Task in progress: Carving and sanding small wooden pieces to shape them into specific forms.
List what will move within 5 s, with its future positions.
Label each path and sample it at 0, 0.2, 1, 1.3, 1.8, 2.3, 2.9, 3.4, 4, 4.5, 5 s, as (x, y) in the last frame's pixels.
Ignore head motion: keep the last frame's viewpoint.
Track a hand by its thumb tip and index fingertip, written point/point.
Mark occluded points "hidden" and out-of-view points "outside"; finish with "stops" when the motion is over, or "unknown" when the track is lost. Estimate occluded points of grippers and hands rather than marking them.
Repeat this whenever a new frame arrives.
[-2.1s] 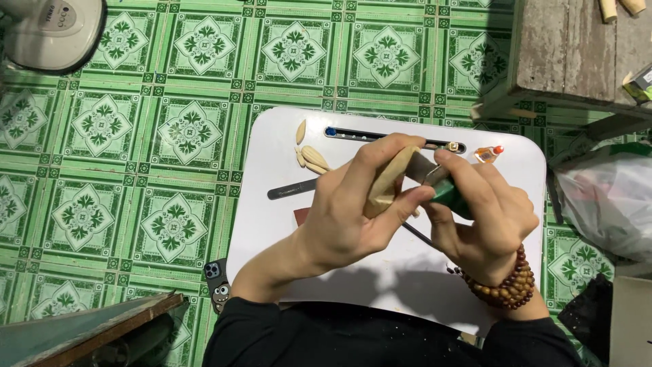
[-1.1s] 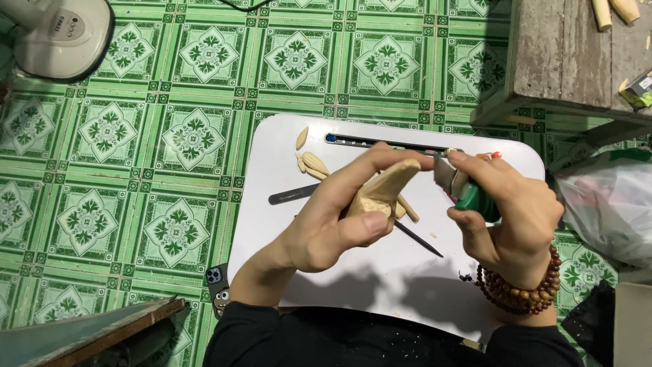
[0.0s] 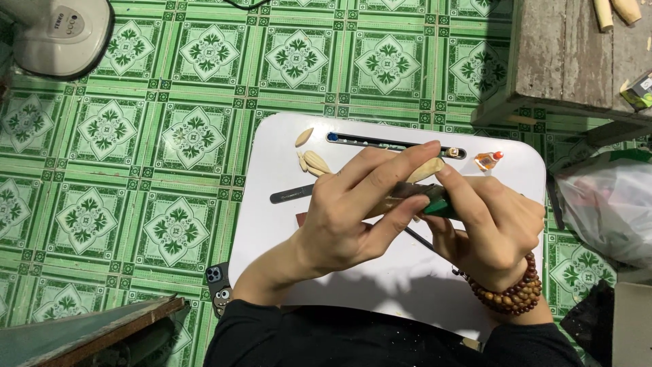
carved wooden piece: (412, 178) (411, 178) (415, 178) (418, 178) (393, 182) (403, 179) (412, 182) (409, 186) (406, 174) (400, 191) (395, 176)
green-handled utility knife: (436, 202) (434, 200) (439, 202) (439, 203) (468, 197) (450, 198) (437, 205) (435, 210) (435, 201) (456, 195) (430, 200)
left hand: (419, 199)/(428, 151) (426, 197)/(423, 150) (425, 203)/(426, 147) (431, 204)/(426, 151) (415, 195)/(408, 129) (407, 195)/(421, 139) (423, 210)/(422, 162) (422, 213)/(423, 164) (425, 208)/(424, 142) (431, 204)/(420, 166) (418, 211)/(419, 126)
right hand: (430, 214)/(443, 167) (430, 212)/(444, 168) (430, 214)/(443, 168) (434, 214)/(445, 171) (454, 210)/(471, 157) (436, 214)/(450, 165) (433, 222)/(442, 171) (424, 224)/(438, 174) (431, 218)/(434, 168) (443, 211)/(459, 161) (424, 214)/(430, 165)

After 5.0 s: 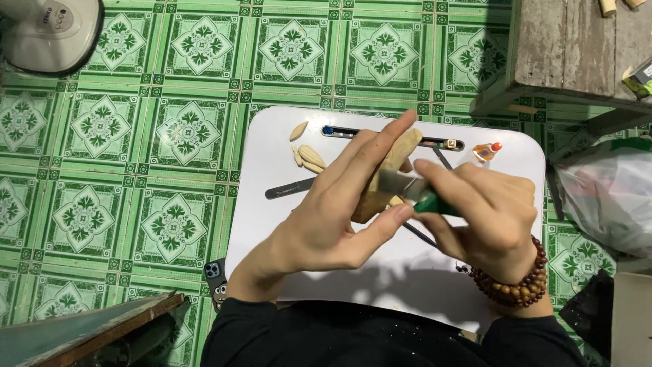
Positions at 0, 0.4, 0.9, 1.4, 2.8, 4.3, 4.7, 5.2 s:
carved wooden piece: (387, 173) (395, 171) (390, 177) (399, 179) (404, 180) (400, 181) stops
green-handled utility knife: (425, 197) (421, 199) (435, 202) (421, 206) (412, 206) (418, 201) (431, 202) (432, 199)
left hand: (412, 209)/(411, 120) (408, 204)/(410, 134) (422, 220)/(408, 130) (413, 203)/(414, 145) (416, 208)/(414, 141) (418, 207)/(413, 149) (418, 217)/(411, 149) (429, 209)/(413, 149)
right hand: (419, 211)/(424, 160) (412, 217)/(422, 166) (450, 220)/(430, 179) (429, 208)/(419, 186) (427, 215)/(423, 192) (429, 214)/(428, 189) (441, 214)/(431, 188) (444, 211)/(447, 187)

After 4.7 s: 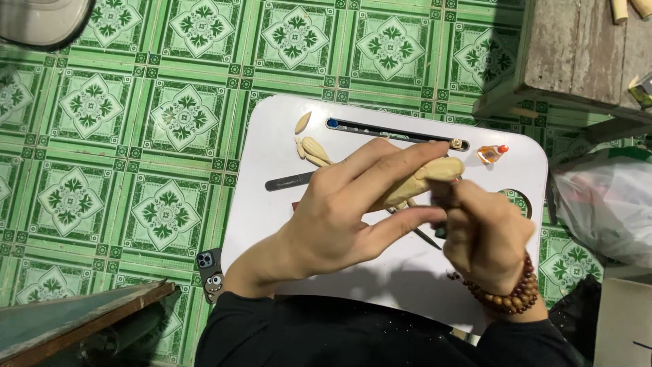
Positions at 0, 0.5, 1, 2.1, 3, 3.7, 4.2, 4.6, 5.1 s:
carved wooden piece: (418, 181) (421, 182) (412, 184) (410, 191) (406, 193) (402, 182) (405, 179) (410, 180) (404, 188)
green-handled utility knife: (443, 201) (445, 198) (461, 203) (431, 203) (447, 207) (444, 201) (446, 192) (449, 199) (451, 199)
left hand: (438, 216)/(437, 146) (449, 209)/(439, 146) (443, 211)/(420, 160) (440, 222)/(414, 186) (439, 228)/(425, 184) (437, 216)/(412, 182) (443, 211)/(413, 184) (438, 215)/(409, 184) (443, 218)/(406, 191)
right hand: (453, 213)/(443, 186) (456, 211)/(461, 186) (473, 209)/(456, 188) (443, 213)/(435, 192) (440, 223)/(444, 163) (430, 212)/(438, 159) (436, 205)/(450, 151) (432, 206)/(441, 156) (436, 213)/(448, 156)

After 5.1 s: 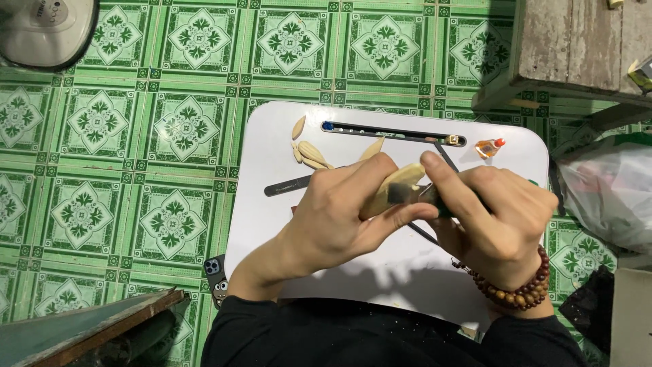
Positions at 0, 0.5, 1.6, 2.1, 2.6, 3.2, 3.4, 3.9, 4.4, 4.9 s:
carved wooden piece: (387, 191) (383, 190) (385, 190) (382, 197) (383, 196) (384, 193) (395, 187) (402, 182) (391, 195) (400, 175)
left hand: (425, 219)/(390, 193) (420, 218)/(381, 201) (414, 211)/(401, 177) (419, 215)/(385, 199) (421, 228)/(373, 203) (422, 216)/(379, 196) (422, 216)/(387, 192) (425, 215)/(395, 187) (430, 217)/(381, 199) (421, 218)/(416, 168)
right hand: (421, 213)/(431, 156) (419, 212)/(427, 160) (421, 205)/(431, 153) (436, 215)/(438, 159) (413, 219)/(422, 167) (417, 213)/(433, 160) (417, 217)/(426, 162) (415, 214)/(430, 162) (442, 213)/(445, 157) (426, 221)/(434, 163)

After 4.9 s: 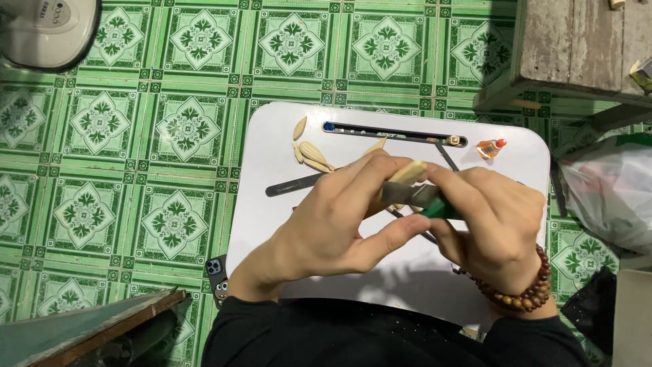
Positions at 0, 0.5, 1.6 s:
carved wooden piece: (400, 178) (399, 194) (394, 189)
green-handled utility knife: (435, 202) (450, 199) (443, 194)
left hand: (421, 221)/(416, 171) (429, 210)/(404, 191) (430, 204)/(401, 179)
right hand: (427, 223)/(434, 166) (441, 219)/(452, 160) (432, 215)/(444, 156)

